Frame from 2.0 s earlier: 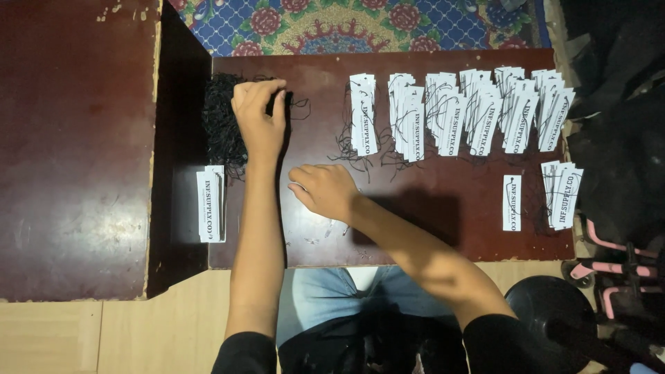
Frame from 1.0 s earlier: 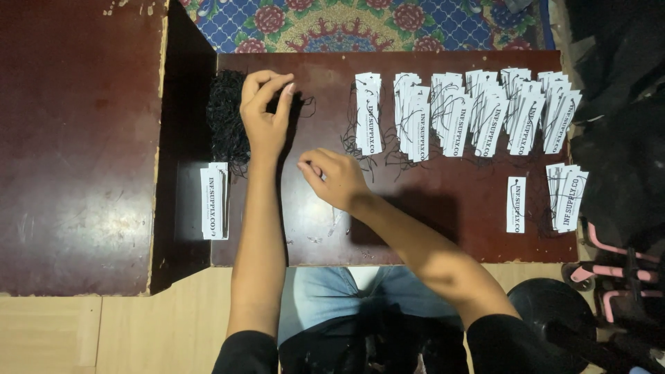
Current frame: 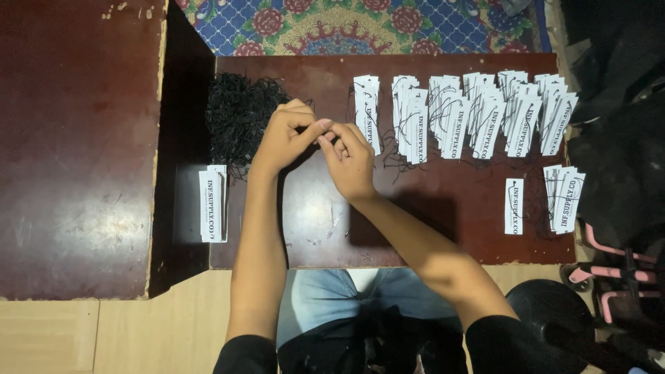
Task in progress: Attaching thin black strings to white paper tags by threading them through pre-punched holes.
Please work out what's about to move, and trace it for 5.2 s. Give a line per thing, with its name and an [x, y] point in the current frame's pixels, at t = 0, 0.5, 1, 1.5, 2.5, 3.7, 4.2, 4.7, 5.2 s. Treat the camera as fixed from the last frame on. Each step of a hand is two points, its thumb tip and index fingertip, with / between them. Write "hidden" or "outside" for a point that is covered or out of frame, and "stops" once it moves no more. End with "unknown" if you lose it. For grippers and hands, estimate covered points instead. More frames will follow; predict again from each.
thin black string: [324, 135] [319, 132] [320, 131] [312, 135] [305, 129] [293, 128] hidden hidden hidden
left hand: [329, 120]/[311, 143] [298, 93]/[284, 122] [265, 80]/[262, 112] [298, 93]/[287, 126] [302, 90]/[292, 93] [266, 79]/[270, 78] [315, 95]/[316, 96] [301, 90]/[301, 94] [317, 95]/[320, 96]
right hand: [324, 137]/[325, 127] [341, 136]/[339, 139] [366, 136]/[365, 145] [322, 154]/[322, 159] [307, 168]/[308, 170] [306, 164]/[306, 167] [301, 164]/[303, 164] stops

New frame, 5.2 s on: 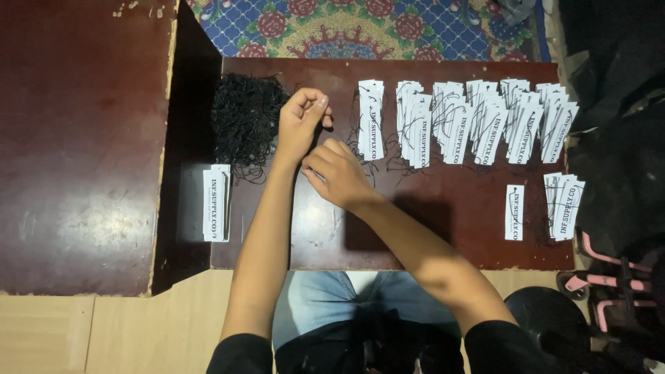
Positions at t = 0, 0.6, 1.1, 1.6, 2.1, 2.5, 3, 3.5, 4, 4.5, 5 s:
white paper tag: [214, 206] [214, 206] [214, 206] [214, 206] [214, 206] [210, 209] [335, 138] [339, 138] [337, 139] [338, 145] [333, 142]
thin black string: hidden hidden [322, 135] [312, 156] [310, 162] [308, 162] [309, 161] [309, 159] [310, 159] stops
left hand: [322, 98]/[325, 99] [324, 101]/[327, 101] [326, 102]/[328, 102] [324, 101]/[326, 103] [325, 102]/[327, 102] [323, 100]/[326, 102] [326, 102]/[328, 99] [329, 112]/[333, 107] [331, 116]/[335, 108] [338, 125]/[340, 118] [329, 114]/[334, 114]
right hand: [303, 169]/[305, 168] [301, 172]/[305, 171] [295, 178]/[298, 175] [218, 190]/[222, 172] [219, 193]/[215, 168] [211, 193]/[208, 178] [339, 125]/[341, 107] [343, 124]/[345, 113] [340, 123]/[339, 111] [340, 121]/[338, 120] [338, 132]/[337, 136]

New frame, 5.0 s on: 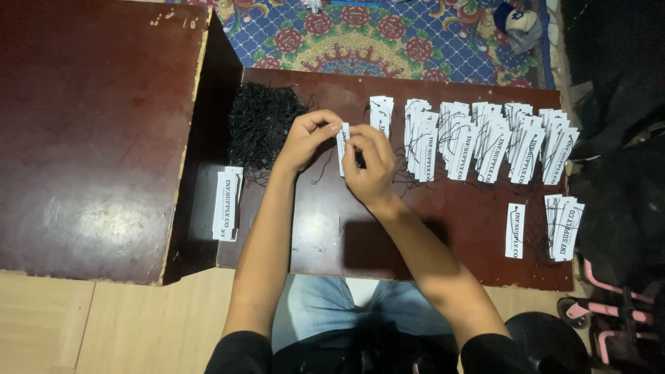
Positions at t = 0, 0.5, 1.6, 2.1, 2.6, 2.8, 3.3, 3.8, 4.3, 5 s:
white paper tag: [343, 150] [338, 138] [321, 126] [326, 127] [339, 131] [345, 129] [355, 126] [366, 120] [508, 184] [517, 237]
thin black string: [325, 164] [331, 156] [318, 145] [332, 143] [338, 128] [344, 124] [352, 135] [359, 137] hidden hidden
left hand: [341, 124]/[345, 124] [330, 111]/[333, 110] [309, 104]/[306, 94] [315, 103]/[309, 94] [331, 114]/[324, 100] [339, 125]/[332, 106] [347, 139]/[344, 116] [347, 141]/[347, 117] [342, 133]/[343, 116] [339, 127]/[342, 116]
right hand: [349, 140]/[348, 144] [313, 197]/[312, 199] [316, 173]/[319, 179] [342, 147]/[342, 142] [347, 137]/[345, 137] [354, 132]/[351, 132] [365, 130]/[362, 135] [376, 125]/[370, 132] [516, 191]/[510, 183] [526, 232]/[531, 229]

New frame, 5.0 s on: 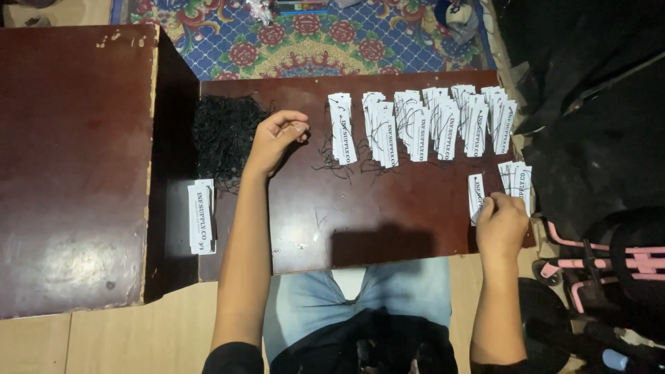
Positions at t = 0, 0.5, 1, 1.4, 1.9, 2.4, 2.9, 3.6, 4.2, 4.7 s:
white paper tag: [482, 206] [483, 189] stops
left hand: [304, 126]/[305, 115] [304, 127]/[306, 115] [297, 121]/[298, 112] [255, 103]/[257, 92] [257, 109]/[255, 90] [260, 110]/[254, 100] [260, 112]/[258, 110] [246, 97]/[246, 98] [286, 123]/[285, 117] [281, 117]/[281, 123]
right hand: [490, 200]/[493, 197] [479, 195]/[495, 185] [469, 187]/[487, 178] [309, 183]/[310, 177] [270, 172]/[274, 171] [271, 173]/[274, 176] [271, 174]/[273, 176] [268, 160]/[270, 164] [280, 144]/[267, 126] [317, 128]/[309, 109]

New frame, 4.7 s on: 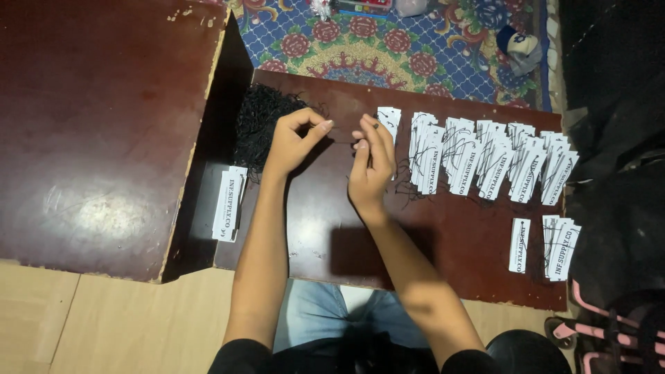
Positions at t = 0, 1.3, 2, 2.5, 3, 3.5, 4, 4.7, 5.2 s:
white paper tag: [226, 206] [226, 206] [226, 206] [226, 206] [226, 206] [226, 206] [226, 206] [224, 209] [337, 160]
thin black string: [344, 135] [311, 151] [327, 138] [309, 148] [314, 139] hidden hidden hidden hidden
left hand: [332, 122]/[330, 129] [290, 96]/[289, 113] [328, 111]/[324, 113] [286, 100]/[283, 99] [303, 105]/[302, 90] [330, 112]/[332, 110] [342, 121]/[340, 122] stops
right hand: [367, 141]/[363, 121] [327, 163]/[328, 166] [330, 155]/[328, 160] [324, 163]/[323, 165] [325, 154]/[322, 154] [326, 150]/[324, 147] [226, 202]/[234, 172] [228, 201]/[229, 192] [342, 150]/[351, 127]

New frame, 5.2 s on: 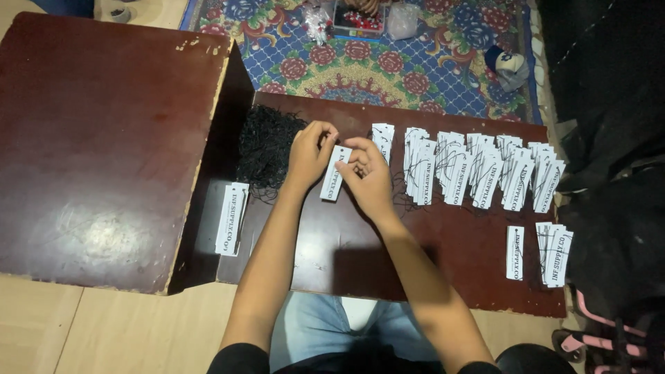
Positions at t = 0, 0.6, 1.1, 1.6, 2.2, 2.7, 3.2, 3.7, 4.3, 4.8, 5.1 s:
white paper tag: [336, 173] [348, 165] [354, 164] [351, 170] [352, 175] [340, 146] [332, 147] [324, 142] [340, 147] [346, 156] [345, 157]
thin black string: hidden hidden hidden hidden hidden [348, 154] [338, 164] [323, 155] [343, 150] stops
left hand: [337, 135]/[335, 135] [342, 144]/[345, 140] [345, 144]/[350, 143] [348, 146]/[351, 145] [352, 151]/[361, 150] [333, 130]/[339, 129] [326, 126]/[329, 121] [310, 121]/[310, 113] [333, 129]/[335, 125] [345, 137]/[347, 135] [331, 130]/[341, 136]
right hand: [341, 164]/[348, 143] [351, 155]/[356, 135] [358, 154]/[362, 135] [356, 153]/[354, 142] [363, 150]/[360, 150] [363, 159]/[359, 166] [341, 177]/[340, 181] [330, 174]/[328, 174] [351, 159]/[352, 158] stops

